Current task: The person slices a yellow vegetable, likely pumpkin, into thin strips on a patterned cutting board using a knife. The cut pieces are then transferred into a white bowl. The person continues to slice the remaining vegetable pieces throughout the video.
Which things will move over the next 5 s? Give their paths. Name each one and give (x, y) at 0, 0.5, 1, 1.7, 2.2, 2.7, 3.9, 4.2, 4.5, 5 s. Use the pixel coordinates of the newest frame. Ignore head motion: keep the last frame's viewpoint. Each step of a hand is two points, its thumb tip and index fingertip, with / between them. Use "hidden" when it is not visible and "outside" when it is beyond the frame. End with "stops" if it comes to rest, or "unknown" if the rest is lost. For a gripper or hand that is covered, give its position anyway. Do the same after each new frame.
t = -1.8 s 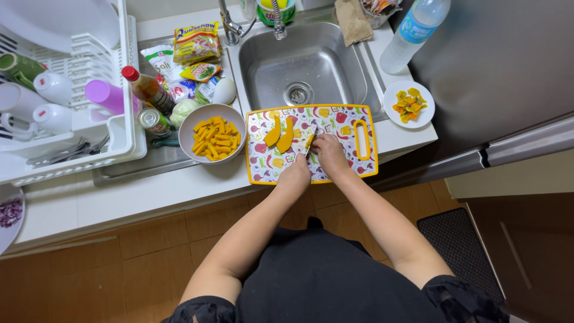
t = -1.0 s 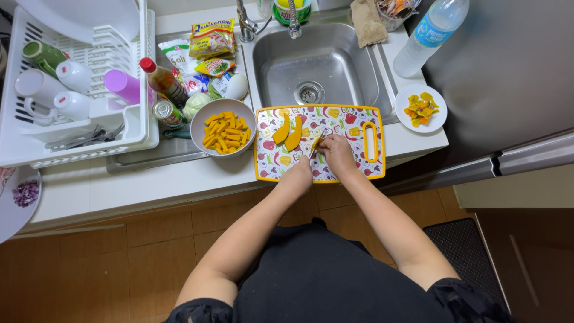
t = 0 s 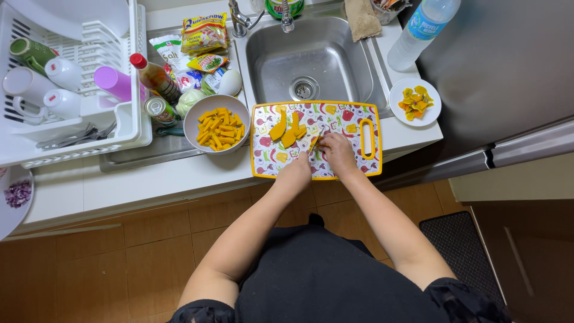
left hand: (305, 165)/(303, 162) (307, 157)/(301, 157) (307, 163)/(303, 159) (307, 156)/(298, 152) (311, 162)/(309, 158) (314, 158)/(305, 155) (314, 165)/(312, 162) (315, 157)/(306, 157) (313, 167)/(309, 164) (314, 171)/(306, 165)

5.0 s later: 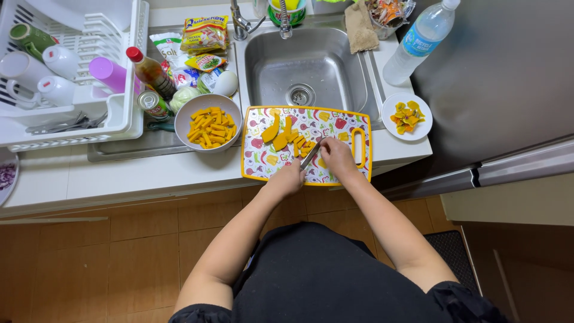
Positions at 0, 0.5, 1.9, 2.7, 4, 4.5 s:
small kitchen knife: (310, 155) (294, 167) (272, 159) (159, 147) (249, 156) (286, 148)
pumpkin piece (thin strips): (306, 148) (305, 146) (283, 142) (208, 117) hidden hidden
broad pumpkin wedge: (282, 138) (282, 138) (282, 138) (282, 138) (274, 143) (306, 143)
left hand: (305, 171)/(297, 165) (285, 177)/(280, 172) (268, 166)/(262, 158) (152, 167)/(144, 159) (233, 174)/(235, 170) (278, 167)/(272, 166)
right hand: (320, 149)/(322, 145) (317, 126)/(312, 124) (275, 146)/(282, 144) (201, 105)/(208, 106) (280, 154)/(277, 136) (309, 150)/(310, 135)

